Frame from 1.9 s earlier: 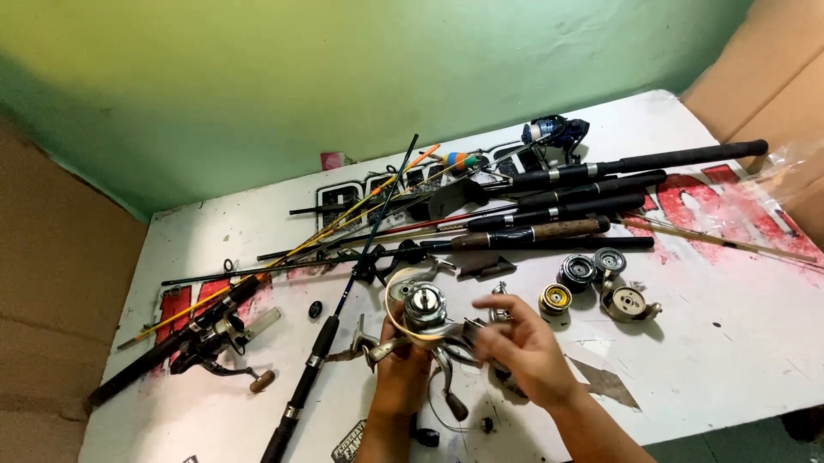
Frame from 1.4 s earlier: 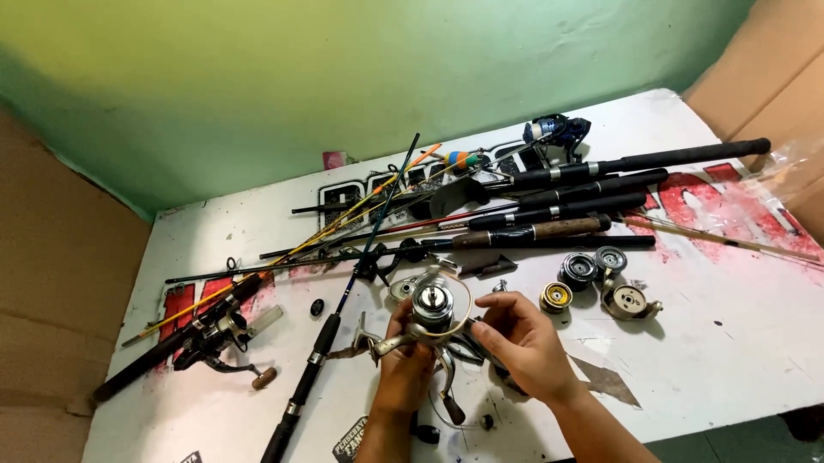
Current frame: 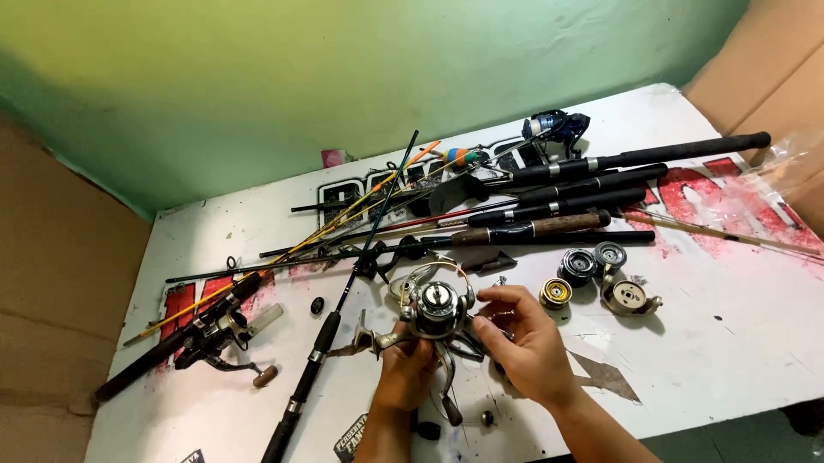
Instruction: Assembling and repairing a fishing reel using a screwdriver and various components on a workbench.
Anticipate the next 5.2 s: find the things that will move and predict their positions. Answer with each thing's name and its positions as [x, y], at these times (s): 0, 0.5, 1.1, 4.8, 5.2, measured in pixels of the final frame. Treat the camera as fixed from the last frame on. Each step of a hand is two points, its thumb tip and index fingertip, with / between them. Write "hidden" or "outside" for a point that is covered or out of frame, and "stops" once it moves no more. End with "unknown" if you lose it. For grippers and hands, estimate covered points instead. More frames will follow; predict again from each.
silver spinning fishing reel: [435, 315] [433, 307] [443, 332] [438, 340] [432, 337]
right hand: [478, 329]/[480, 298] [465, 337]/[463, 289] [456, 338]/[448, 321] [463, 334]/[444, 333] [454, 340]/[438, 327]

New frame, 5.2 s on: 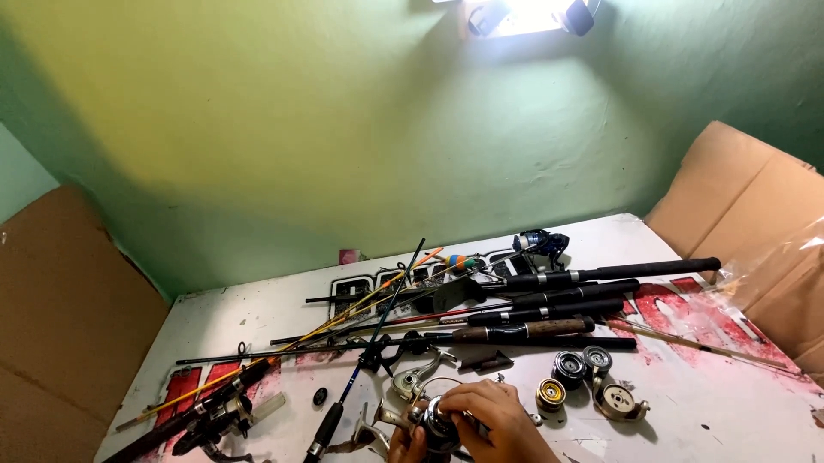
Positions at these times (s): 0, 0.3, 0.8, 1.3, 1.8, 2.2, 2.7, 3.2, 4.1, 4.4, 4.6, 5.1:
right hand: [457, 427]/[443, 412] [461, 423]/[445, 410] [445, 424]/[445, 406] [455, 428]/[443, 406] [456, 429]/[443, 404] [451, 424]/[446, 411] [456, 428]/[442, 410] [450, 420]/[458, 418] [470, 434]/[450, 426] [457, 434]/[459, 419] [454, 424]/[459, 414] [456, 417]/[460, 404]

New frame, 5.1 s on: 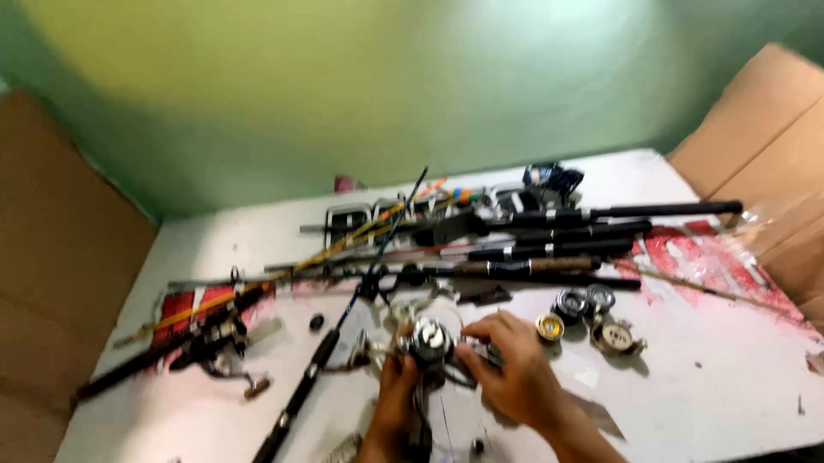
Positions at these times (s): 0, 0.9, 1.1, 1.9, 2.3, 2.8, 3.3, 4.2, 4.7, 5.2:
silver spinning fishing reel: [429, 349] [433, 356] [433, 359] [438, 365] [444, 367] [440, 364] [438, 365] [438, 362] [427, 352] [429, 353]
left hand: [412, 359]/[413, 332] [445, 380]/[431, 335] [446, 387]/[432, 337] [429, 375]/[438, 346] [429, 370]/[443, 350] [433, 373]/[442, 348] [449, 383]/[438, 345] [438, 379]/[435, 344] [427, 372]/[419, 331] [428, 375]/[423, 335]
right hand: [459, 353]/[464, 341] [450, 359]/[449, 341] [455, 362]/[449, 344] [460, 368]/[446, 355] [463, 368]/[449, 358] [454, 366]/[458, 360] [456, 353]/[470, 366] [452, 367]/[456, 354] [566, 330]/[564, 315] [554, 338]/[563, 310]

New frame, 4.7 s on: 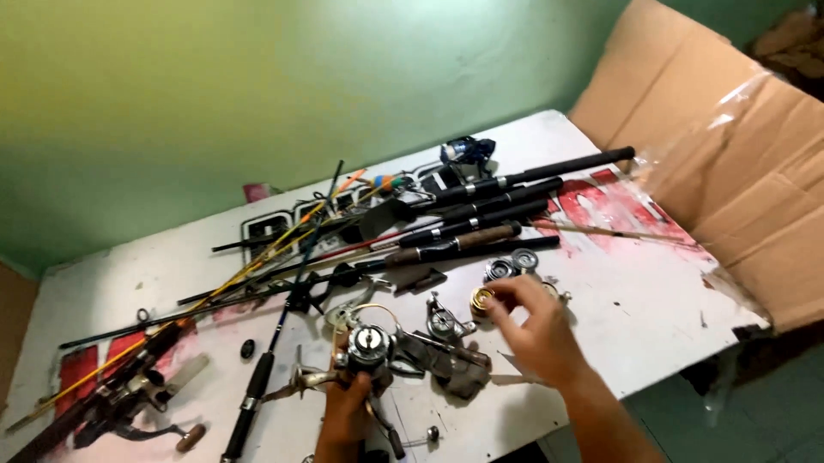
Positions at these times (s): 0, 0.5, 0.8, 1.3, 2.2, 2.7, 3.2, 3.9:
silver spinning fishing reel: [366, 355] [367, 356] [369, 352] [377, 350] [382, 340] [372, 331] stops
left hand: [368, 376]/[355, 335] [368, 379]/[359, 338] [373, 382]/[356, 332] [376, 375]/[367, 333] [387, 371]/[385, 349] [380, 362]/[371, 336] [382, 359]/[368, 338] [382, 351]/[366, 343]
right hand: [489, 306]/[486, 292] [485, 314]/[490, 285] [479, 318]/[484, 292] [401, 360]/[395, 317] [379, 357]/[375, 317] [397, 344]/[391, 320] [402, 335]/[395, 302] [386, 359]/[390, 313]

